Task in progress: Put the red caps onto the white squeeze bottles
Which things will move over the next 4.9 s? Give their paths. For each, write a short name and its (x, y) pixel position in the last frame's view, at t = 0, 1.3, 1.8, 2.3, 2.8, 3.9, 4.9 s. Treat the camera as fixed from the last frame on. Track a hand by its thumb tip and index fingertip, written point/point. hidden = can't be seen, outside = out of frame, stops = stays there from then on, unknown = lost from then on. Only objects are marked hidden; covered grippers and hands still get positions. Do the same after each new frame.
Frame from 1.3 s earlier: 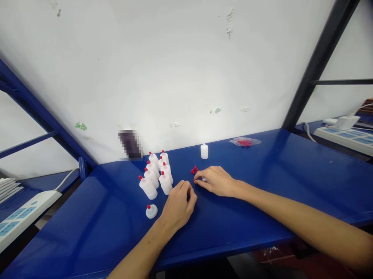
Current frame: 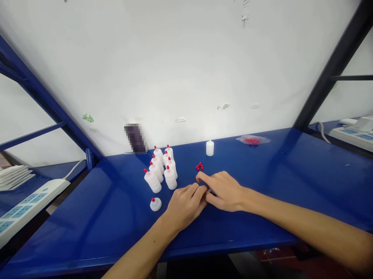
white nozzle bottle top: hidden hidden (212, 181) (225, 152) (210, 135) (209, 137) (209, 179)
left hand: (206, 194)/(207, 193) (157, 195)/(145, 207) (167, 207)/(158, 221) (214, 202)/(203, 215) (201, 171)/(199, 159) (195, 169)/(198, 170) (203, 177)/(204, 177)
right hand: (207, 192)/(200, 185) (207, 184)/(203, 189) (205, 187)/(211, 184) (216, 156)/(217, 157) (204, 136)/(206, 137) (204, 140)/(206, 141) (198, 186)/(203, 194)

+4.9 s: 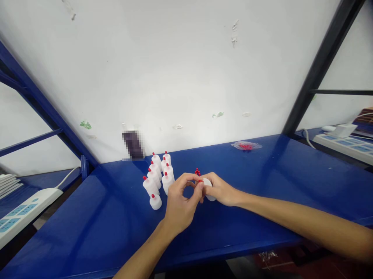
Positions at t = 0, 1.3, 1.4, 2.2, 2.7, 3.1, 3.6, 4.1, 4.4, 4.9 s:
white nozzle bottle top: (206, 184) (154, 197) (154, 197) (155, 198) (155, 198) (155, 198) (155, 198) (155, 198) hidden hidden
white nozzle bottle top: hidden (212, 187) (211, 186) (211, 169) (211, 169) (210, 171) (203, 181) (194, 194) (152, 193) (153, 195)
white nozzle bottle top: hidden hidden hidden hidden hidden hidden hidden (214, 191) (214, 181) (213, 170)
small red cap: (200, 182) (151, 191) (151, 191) (152, 194) (152, 194) (152, 194) (152, 194) (152, 194) hidden hidden
small red cap: hidden hidden hidden hidden hidden (203, 169) (195, 179) (185, 193) (146, 189) (151, 190)
left hand: (201, 183)/(201, 183) (153, 195)/(152, 194) (151, 195)/(149, 193) (196, 175)/(195, 174) (197, 175)/(197, 175) (203, 170)/(203, 170) (212, 179)/(212, 178) (185, 196)/(186, 195) (150, 190)/(146, 191) (196, 203)/(200, 198)
right hand: (197, 192)/(201, 199) (210, 182)/(209, 192) (207, 182)/(207, 193) (205, 170)/(203, 168) (204, 171)/(207, 172) (207, 170)/(210, 178) (207, 174)/(218, 188) (207, 190)/(216, 199) (203, 179)/(215, 190) (204, 170)/(212, 174)

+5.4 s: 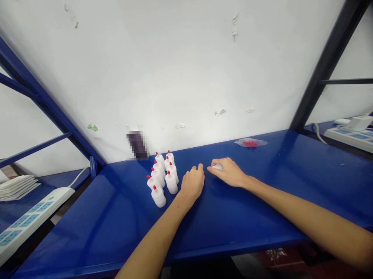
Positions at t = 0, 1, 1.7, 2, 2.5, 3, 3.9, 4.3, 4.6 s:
white nozzle bottle top: (217, 167) (217, 186) (157, 189) (157, 188) (154, 190) (151, 191) stops
white nozzle bottle top: hidden hidden hidden hidden (213, 181) (209, 181) (216, 166) (219, 164) (220, 165)
left hand: (203, 172)/(202, 172) (212, 183)/(214, 184) (157, 183)/(153, 186) (156, 184)/(153, 189) (154, 186)/(148, 191) (191, 219)/(191, 221) (200, 171)/(201, 172) (206, 165)/(205, 168) (195, 159)/(194, 162)
right hand: (208, 167)/(215, 173) (212, 179)/(206, 189) (203, 177)/(217, 183) (211, 172)/(218, 181) (209, 169)/(208, 182) (206, 174)/(214, 183) (216, 173)/(210, 171) (219, 161)/(215, 165) (218, 163)/(213, 163)

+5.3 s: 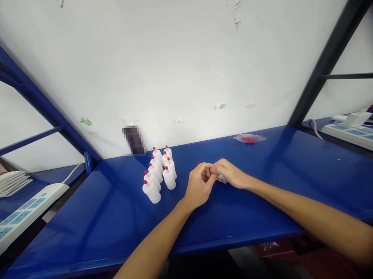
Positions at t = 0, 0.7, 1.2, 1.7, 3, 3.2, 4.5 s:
white nozzle bottle top: (220, 177) (167, 197) stops
white nozzle bottle top: hidden hidden (220, 168) (219, 167) (157, 197) (157, 196) (161, 210)
white nozzle bottle top: hidden hidden hidden hidden hidden (219, 174) (225, 162)
left hand: (217, 173)/(216, 173) (173, 199)/(172, 187) (202, 169)/(203, 164) (204, 165)/(205, 166) (158, 189)/(159, 187) (160, 189)/(161, 186) (169, 223)/(171, 210)
right hand: (210, 170)/(217, 180) (213, 164)/(208, 164) (216, 165)/(211, 163) (215, 161)/(218, 172) (205, 174)/(204, 177) (211, 165)/(206, 170) (216, 153)/(217, 162)

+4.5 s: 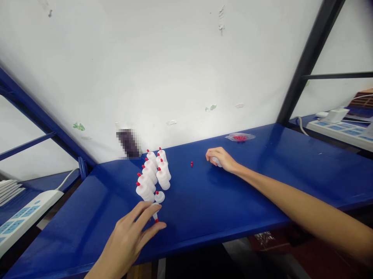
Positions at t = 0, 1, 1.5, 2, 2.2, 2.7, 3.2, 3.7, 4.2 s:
white nozzle bottle top: (154, 211) (176, 244) (164, 222) (153, 202) (149, 194) (149, 192) (159, 195) stops
small red cap: (157, 221) (179, 230) (169, 213) (160, 196) (156, 189) (157, 188) (156, 189) stops
left hand: (161, 222)/(163, 210) (147, 193)/(157, 195) outside/(230, 273) unknown
right hand: (207, 154)/(209, 162) (208, 153)/(210, 161) (205, 159)/(208, 167) (206, 156)/(208, 164) (206, 157)/(210, 165) (203, 161)/(208, 169) (203, 162)/(207, 170) (209, 149)/(213, 156) (239, 138)/(244, 134)

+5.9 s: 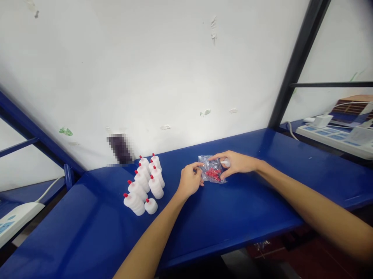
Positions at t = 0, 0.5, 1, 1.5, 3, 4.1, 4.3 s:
white nozzle bottle top: (225, 163) (223, 162) (224, 160) (226, 157) hidden hidden (167, 199)
small red cap: hidden hidden hidden (203, 167) hidden hidden (158, 196)
clear plastic bag of red caps: (212, 170) (212, 170) (214, 168) (215, 169) (220, 158) stops
left hand: (202, 170)/(205, 165) (208, 179)/(214, 178) (208, 175)/(209, 175) (207, 168)/(205, 167) (203, 196)/(206, 196) (188, 207)/(192, 205) (162, 202)/(163, 198)
right hand: (222, 178)/(208, 161) (216, 168)/(208, 164) (217, 165)/(211, 164) (217, 162)/(211, 160) (196, 198)/(202, 204) (182, 208)/(180, 212) (181, 199)/(175, 194)

